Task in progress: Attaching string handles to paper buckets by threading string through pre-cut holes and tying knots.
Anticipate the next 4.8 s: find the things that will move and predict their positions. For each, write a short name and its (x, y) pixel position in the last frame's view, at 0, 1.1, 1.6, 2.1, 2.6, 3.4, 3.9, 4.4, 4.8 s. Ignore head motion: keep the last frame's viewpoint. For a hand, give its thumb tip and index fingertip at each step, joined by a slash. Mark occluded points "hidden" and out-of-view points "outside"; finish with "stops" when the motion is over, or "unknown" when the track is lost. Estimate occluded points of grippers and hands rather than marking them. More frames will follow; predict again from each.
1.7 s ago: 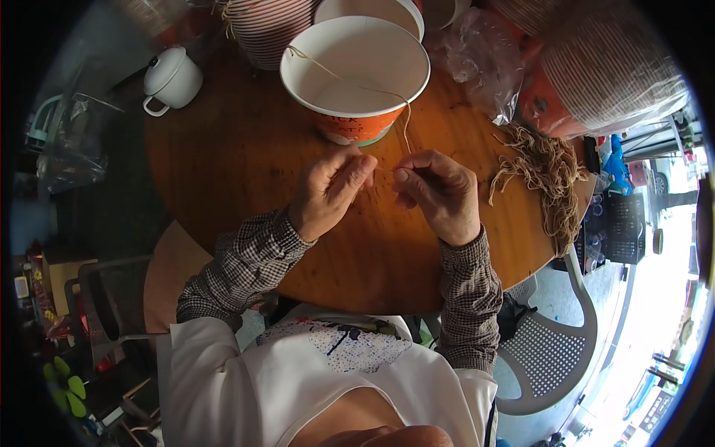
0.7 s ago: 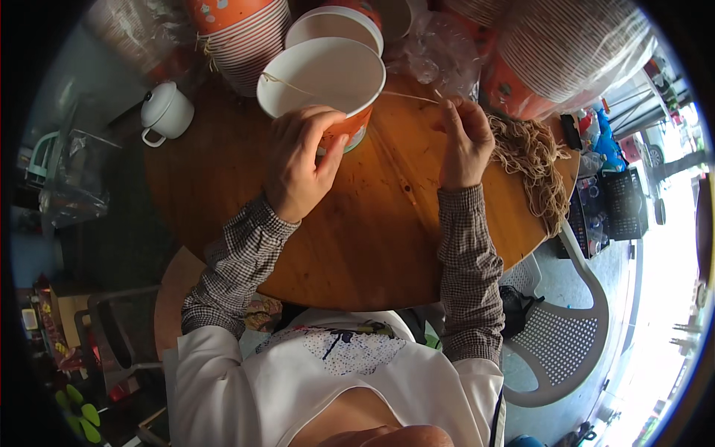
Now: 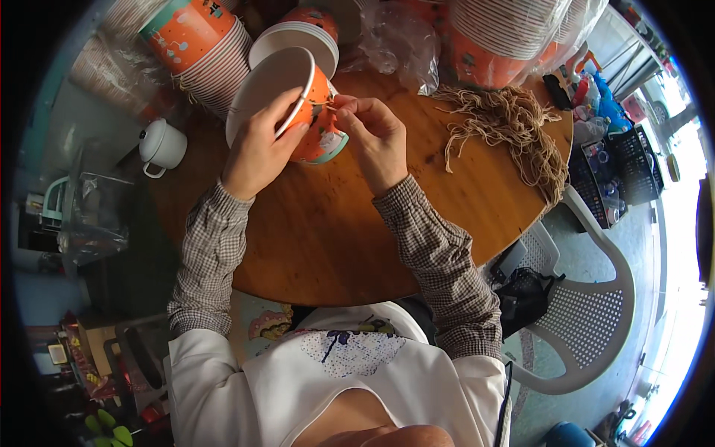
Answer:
orange paper bucket with white interior: (288, 106) (287, 116) (290, 117) (273, 121) (292, 131) (294, 148) stops
tan string handle: (327, 105) (296, 159) (303, 158) (306, 158) (281, 127) (290, 129) (298, 100) (289, 144) (284, 140)
left hand: (305, 122)/(304, 88) (300, 161)/(302, 139) (299, 136)/(308, 129) (303, 123)/(303, 124) (275, 108)/(282, 107) (283, 137)/(267, 100) (284, 140)/(267, 102) (285, 158)/(290, 145) (274, 151)/(279, 143)
right hand: (344, 111)/(340, 108) (316, 142)/(324, 137) (321, 146)/(328, 138) (324, 152)/(325, 116) (330, 122)/(328, 110) (301, 113)/(299, 109) (287, 135)/(286, 120) (284, 125)/(283, 116) (302, 128)/(304, 111)

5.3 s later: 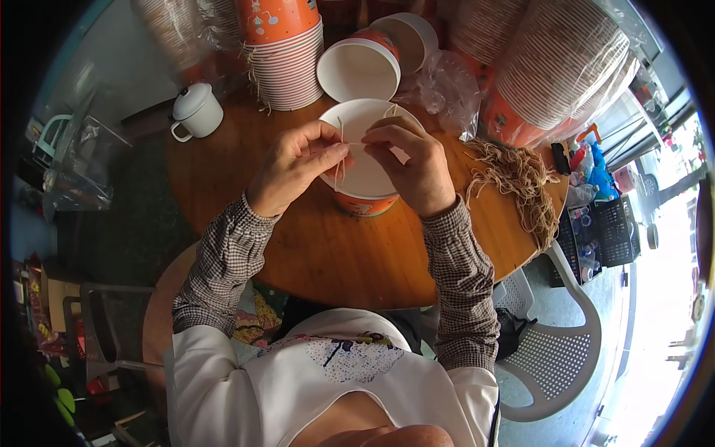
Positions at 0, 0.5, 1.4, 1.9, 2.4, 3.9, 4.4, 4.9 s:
tan string handle: (351, 144) (362, 146) (368, 150) (365, 151) (374, 150) (367, 153) (364, 146) (356, 141)
left hand: (346, 147)/(350, 146) (355, 158)/(361, 165) (351, 154)/(361, 141) (354, 155)/(360, 157) (356, 150)/(361, 155) (344, 157)/(346, 152) (349, 161)/(350, 155) (337, 148)/(338, 153)
right hand: (375, 150)/(372, 135) (377, 139)/(372, 126) (386, 147)/(382, 143) (380, 146)/(379, 136) (384, 177)/(381, 170) (387, 152)/(386, 144) (383, 140)/(383, 131) (390, 140)/(392, 131)

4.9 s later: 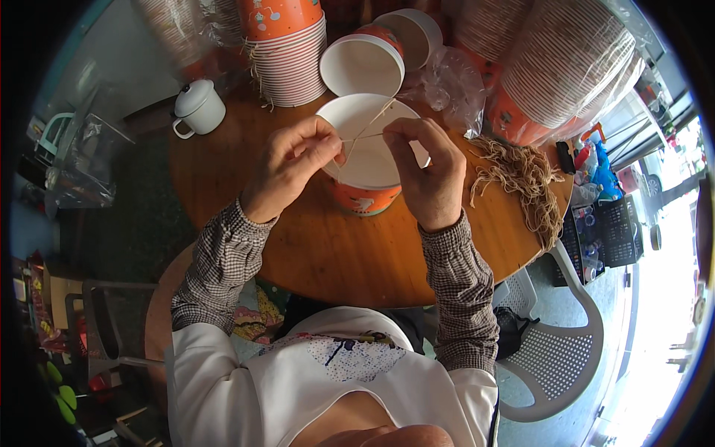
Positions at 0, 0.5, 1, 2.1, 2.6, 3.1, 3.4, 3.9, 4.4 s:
orange paper bucket with white interior: (370, 153) (379, 154) (393, 161) (392, 174) stops
tan string handle: (357, 137) (369, 146) (394, 155) (376, 168) (374, 176) (371, 171) (376, 182) (376, 177) (389, 175)
left hand: (338, 145)/(339, 150) (341, 149)/(357, 155) (361, 156)/(370, 155) (370, 162)/(371, 149) (367, 167)/(371, 155) (361, 156)/(372, 164) (369, 164)/(379, 165) (363, 181)/(366, 173) (364, 196)/(364, 188)
right hand: (392, 137)/(394, 127) (397, 153)/(398, 146) (418, 152)/(419, 143) (388, 173)/(389, 168) (388, 173)/(388, 166) (388, 177)/(387, 165) (388, 175)/(390, 163) (400, 171)/(399, 165) (407, 162)/(408, 155)

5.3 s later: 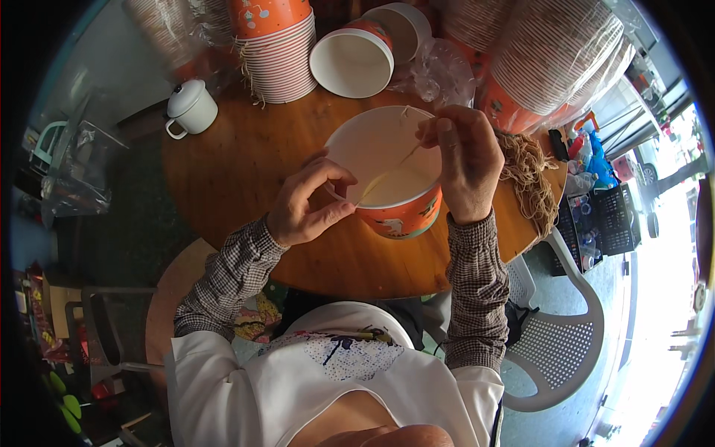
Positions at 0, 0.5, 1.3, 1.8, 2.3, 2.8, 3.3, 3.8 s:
orange paper bucket with white interior: (389, 171) (383, 145) (380, 167) (397, 144) (392, 143) (389, 145) (376, 140) (378, 141)
tan string handle: (402, 160) (375, 148) (376, 145) (426, 153) (362, 156) (363, 164) (366, 162) (394, 166)
left hand: (354, 209)/(352, 185) (344, 149)/(351, 136) (366, 148)/(361, 142) (341, 152)/(349, 137) (340, 151)/(351, 138) (354, 160)/(352, 154) (352, 171)/(347, 165) (343, 170)/(342, 162)
right hand: (446, 123)/(442, 110) (400, 150)/(398, 138) (399, 151)/(395, 138) (474, 152)/(473, 143) (372, 153)/(374, 146) (375, 163)/(374, 157) (386, 156)/(385, 153) (435, 174)/(438, 166)

